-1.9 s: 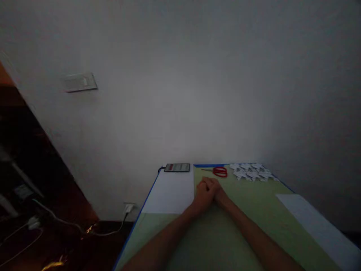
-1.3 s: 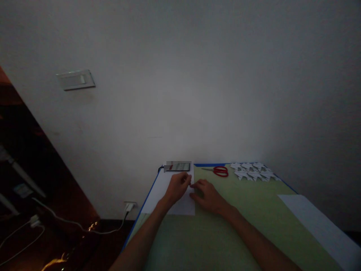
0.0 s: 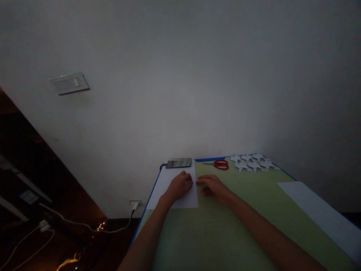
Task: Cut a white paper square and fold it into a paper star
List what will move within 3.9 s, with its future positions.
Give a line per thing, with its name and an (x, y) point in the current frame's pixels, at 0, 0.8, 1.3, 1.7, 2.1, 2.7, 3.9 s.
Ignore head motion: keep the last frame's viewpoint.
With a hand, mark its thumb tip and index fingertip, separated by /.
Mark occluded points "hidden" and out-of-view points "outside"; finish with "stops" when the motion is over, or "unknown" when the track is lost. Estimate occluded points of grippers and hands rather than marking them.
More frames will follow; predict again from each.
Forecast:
white paper sheet: (175, 186) (175, 186) (174, 186) (175, 185) (176, 186) (177, 182) (177, 173)
right hand: (195, 179)/(195, 179) (193, 179)/(193, 179) (189, 189)/(189, 186) (190, 186)/(192, 185) (192, 185)/(192, 182) (189, 182)/(190, 175) (190, 183)/(186, 170)

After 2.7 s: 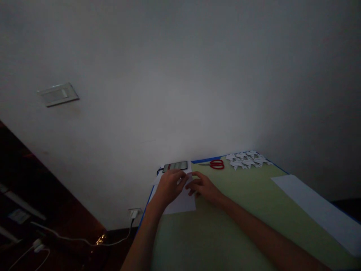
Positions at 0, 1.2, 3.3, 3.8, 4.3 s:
white paper sheet: (173, 187) (173, 177) (195, 188) (207, 187) (198, 178)
left hand: (186, 176)/(186, 181) (189, 189)/(189, 183) unknown
right hand: (186, 185)/(186, 178) (187, 186)/(183, 173) (219, 153)/(215, 161) (222, 157)/(220, 156) (221, 160)/(220, 159)

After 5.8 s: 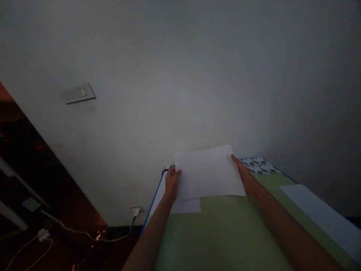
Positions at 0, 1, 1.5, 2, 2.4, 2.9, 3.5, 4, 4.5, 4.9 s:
white paper sheet: (206, 172) (213, 183) (212, 185) (209, 185) (203, 180) (208, 180) (212, 178) (207, 168) (199, 182) (200, 182)
left hand: (180, 168)/(179, 167) (187, 173)/(187, 172) (192, 175)/(193, 175) unknown
right hand: (229, 156)/(219, 161) (221, 168)/(220, 166) (222, 173)/(216, 172) (218, 177)/(210, 176) (209, 182)/(203, 180) (210, 176)/(209, 173) (231, 161)/(231, 160) (226, 160)/(227, 157) (212, 175)/(210, 163) (216, 167)/(216, 165)

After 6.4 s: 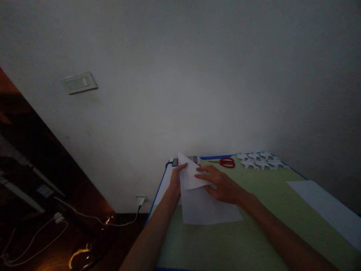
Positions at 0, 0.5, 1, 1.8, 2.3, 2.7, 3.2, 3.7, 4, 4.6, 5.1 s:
white paper sheet: (204, 193) (198, 159) (201, 138) (200, 122) (219, 139) (209, 145) (214, 138) (215, 141) stops
left hand: (189, 164)/(197, 162) (189, 131)/(192, 129) (197, 111)/(192, 104) unknown
right hand: (206, 184)/(194, 176) (203, 158)/(190, 136) (204, 150)/(194, 131) (213, 129)/(205, 127) (230, 124)/(224, 114) (229, 129)/(224, 109) (226, 129)/(220, 109) (228, 124)/(222, 111) (227, 124)/(222, 120) (228, 124)/(224, 124) (228, 124)/(226, 128)

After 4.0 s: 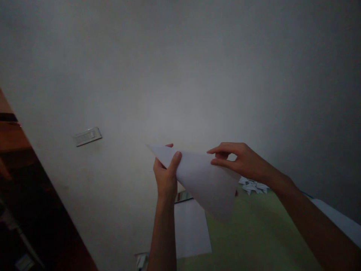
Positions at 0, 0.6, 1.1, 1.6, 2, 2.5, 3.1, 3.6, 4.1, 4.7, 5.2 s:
left hand: (180, 152)/(171, 147) (180, 152)/(173, 147) (181, 152)/(173, 148) (164, 147)/(168, 152) (157, 148)/(162, 151) (151, 149)/(159, 151) (147, 152)/(157, 155) stops
right hand: (211, 161)/(207, 156) (211, 161)/(209, 160) (210, 161)/(211, 164) (212, 163)/(214, 166) (213, 162)/(215, 166) (213, 162)/(216, 165) (212, 169)/(207, 163) (212, 171)/(208, 165) (213, 167)/(211, 165) (214, 166)/(211, 165) (214, 163)/(214, 166)

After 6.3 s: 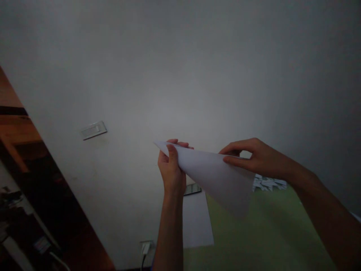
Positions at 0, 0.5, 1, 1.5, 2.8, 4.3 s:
left hand: (168, 142)/(175, 143) (155, 142)/(172, 146) (152, 144)/(164, 144) (157, 146)/(164, 141) (156, 146)/(163, 143) (162, 142)/(170, 143)

